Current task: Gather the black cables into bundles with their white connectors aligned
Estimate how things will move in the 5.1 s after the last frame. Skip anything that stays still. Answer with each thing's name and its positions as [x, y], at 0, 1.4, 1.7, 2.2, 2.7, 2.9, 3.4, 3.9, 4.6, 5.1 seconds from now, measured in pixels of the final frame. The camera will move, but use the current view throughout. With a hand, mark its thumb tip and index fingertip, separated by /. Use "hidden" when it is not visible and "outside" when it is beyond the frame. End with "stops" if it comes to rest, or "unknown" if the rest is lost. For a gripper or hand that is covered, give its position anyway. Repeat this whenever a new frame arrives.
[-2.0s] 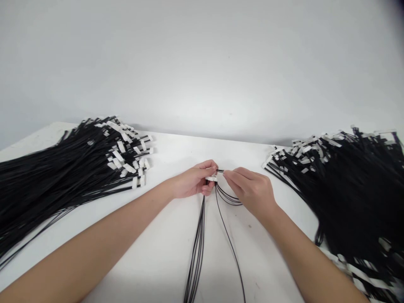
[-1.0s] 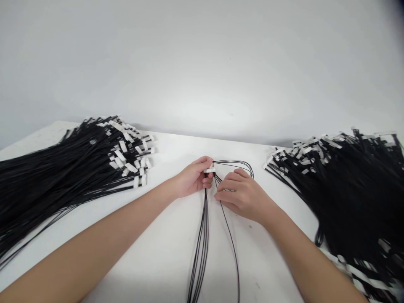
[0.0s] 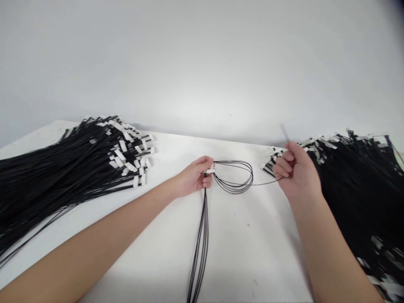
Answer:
black cable bundle with white connectors: [214, 178] [214, 179] [213, 179] [214, 181] [213, 185] [213, 184] [212, 186] [213, 185] [206, 181] [208, 177]
right hand: [290, 143]/[288, 149] [233, 170]/[239, 179] [230, 171]/[235, 179] [230, 172]/[228, 170] [227, 175]/[224, 177] [229, 174]/[225, 176] [229, 174]/[224, 177] [227, 172]/[223, 171] [214, 204]/[209, 209] [217, 188]/[206, 194]

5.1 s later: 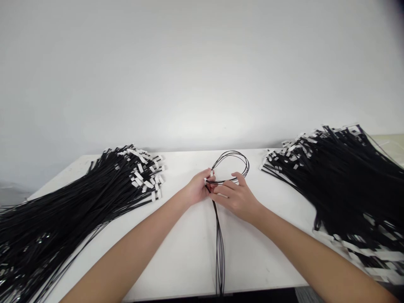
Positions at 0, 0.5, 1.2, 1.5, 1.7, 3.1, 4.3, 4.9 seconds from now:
black cable bundle with white connectors: [213, 183] [215, 183] [217, 187] [218, 186] [217, 185] [220, 187] stops
right hand: [222, 191]/[214, 197] [218, 196]/[216, 197] [220, 195]/[219, 196] [221, 192]/[220, 193] [222, 190]/[222, 192] [237, 173]/[235, 175] stops

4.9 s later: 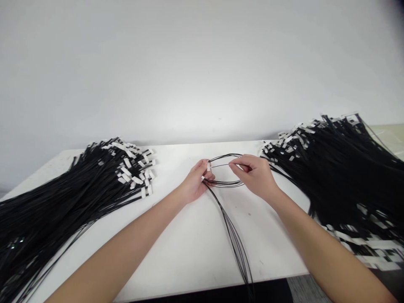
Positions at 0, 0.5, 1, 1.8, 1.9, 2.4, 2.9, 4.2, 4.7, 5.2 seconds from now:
right hand: [234, 166]/[230, 167] [233, 166]/[230, 168] [232, 168]/[229, 169] [232, 169]/[228, 170] [232, 169]/[227, 171] [226, 175]/[222, 179] [225, 176]/[222, 182] [217, 193]/[222, 198] [214, 185]/[215, 187] [240, 154]/[235, 157]

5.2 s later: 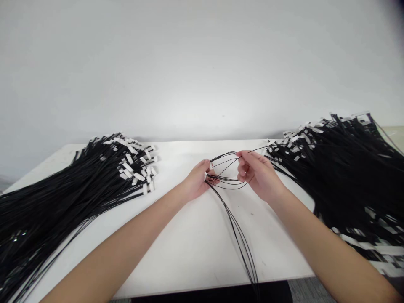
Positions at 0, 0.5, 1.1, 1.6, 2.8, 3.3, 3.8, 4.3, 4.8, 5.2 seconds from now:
right hand: [245, 153]/[240, 156] [255, 146]/[251, 141] [239, 170]/[241, 172] [238, 170]/[239, 172] [228, 172]/[230, 172] [227, 172]/[228, 173] [230, 172]/[227, 173] [229, 172]/[226, 175] [231, 178]/[226, 176] [221, 187]/[226, 192]

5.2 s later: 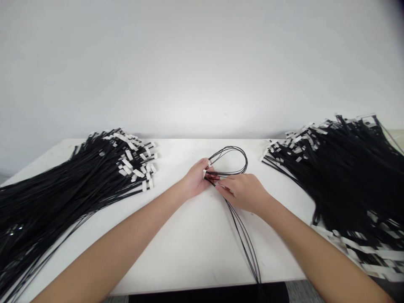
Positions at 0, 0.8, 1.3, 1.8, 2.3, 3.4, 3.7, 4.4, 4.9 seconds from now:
left hand: [213, 161]/[209, 164] [213, 161]/[208, 165] [213, 160]/[210, 164] [213, 160]/[210, 165] [213, 156]/[213, 163] [216, 159]/[215, 165] [216, 159]/[217, 166] [218, 160]/[216, 165] [219, 160]/[219, 167]
right hand: [221, 186]/[226, 191] [221, 180]/[222, 185] [241, 161]/[236, 165] [298, 130]/[284, 133] [239, 163]/[231, 170] [233, 169]/[230, 172] [231, 171]/[228, 173] [227, 173]/[224, 178] [230, 171]/[226, 173]

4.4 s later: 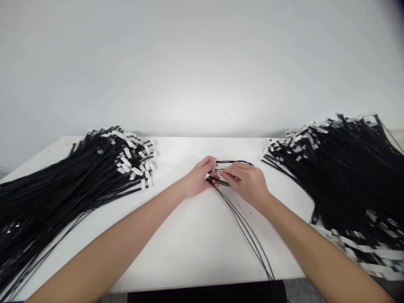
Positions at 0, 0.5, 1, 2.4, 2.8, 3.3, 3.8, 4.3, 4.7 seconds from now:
right hand: [227, 171]/[224, 177] [229, 170]/[226, 172] [221, 184]/[222, 185] [275, 135]/[268, 136] [238, 167]/[247, 172] [238, 170]/[245, 174] [237, 169]/[244, 173] [237, 170]/[242, 174] [240, 164]/[240, 169]

